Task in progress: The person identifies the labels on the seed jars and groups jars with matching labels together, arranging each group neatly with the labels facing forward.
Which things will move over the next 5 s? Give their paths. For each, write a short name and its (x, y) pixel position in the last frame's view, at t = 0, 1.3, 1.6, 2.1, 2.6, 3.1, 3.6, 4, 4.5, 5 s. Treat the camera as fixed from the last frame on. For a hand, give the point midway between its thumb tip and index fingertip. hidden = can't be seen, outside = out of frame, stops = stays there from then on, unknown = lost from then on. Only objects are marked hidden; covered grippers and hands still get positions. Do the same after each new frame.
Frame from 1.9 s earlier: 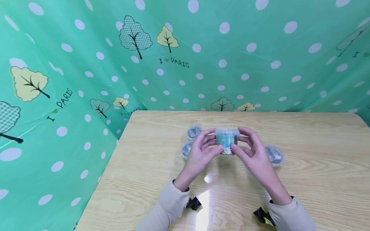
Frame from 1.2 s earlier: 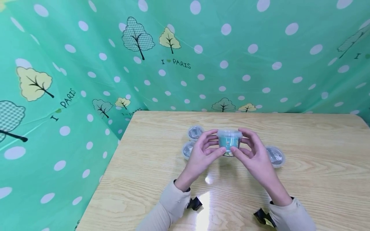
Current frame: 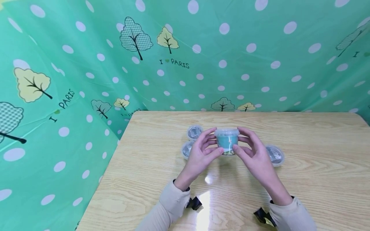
clear seed jar with teal label: (227, 141) (229, 141) (229, 141) (228, 141) (227, 143) (223, 143) (222, 142) (224, 142) (217, 146) (218, 150)
left hand: (218, 140) (219, 141) (219, 141) (219, 141) (216, 138) (214, 137) (214, 136) (214, 138) (208, 143) (209, 146)
right hand: (235, 137) (234, 137) (234, 137) (234, 138) (233, 138) (229, 139) (228, 139) (230, 138) (222, 143) (220, 148)

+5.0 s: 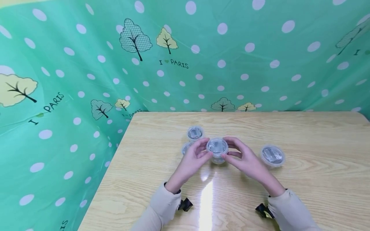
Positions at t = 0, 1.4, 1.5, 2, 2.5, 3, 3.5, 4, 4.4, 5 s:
left hand: (209, 147) (213, 153) (212, 153) (214, 152) (219, 145) (232, 144) (247, 147) (255, 149) (262, 151) (260, 154)
right hand: (220, 148) (221, 155) (221, 155) (222, 153) (230, 147) (252, 139) (270, 141) (278, 147) (273, 153) (271, 154)

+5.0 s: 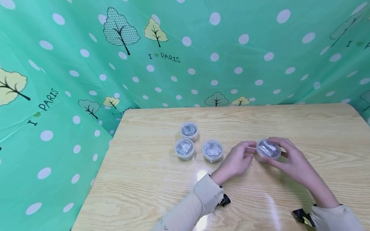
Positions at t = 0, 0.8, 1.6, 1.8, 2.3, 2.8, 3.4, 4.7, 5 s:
clear seed jar with orange label: (268, 151) (266, 145) (258, 142) (254, 138) (248, 135) (241, 131) (234, 133) (221, 134) (221, 136)
left hand: (255, 150) (253, 144) (252, 143) (248, 139) (242, 135) (234, 134) (225, 134) (213, 135) (214, 136)
right hand: (267, 150) (265, 143) (262, 138) (260, 137) (253, 134) (247, 132) (239, 131) (229, 133) (229, 134)

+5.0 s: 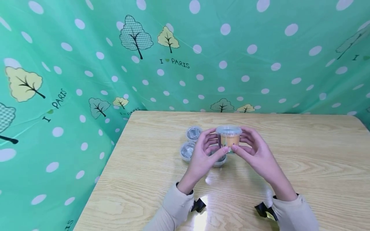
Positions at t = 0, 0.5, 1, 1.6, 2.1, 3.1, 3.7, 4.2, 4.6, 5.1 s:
clear seed jar with orange label: (229, 139) (230, 138) (227, 138) (225, 137) (227, 139) (222, 137) (223, 137) (225, 138) (224, 139) (222, 137)
left hand: (220, 139) (218, 136) (217, 136) (216, 137) (215, 137) (212, 134) (215, 136) (214, 136) stops

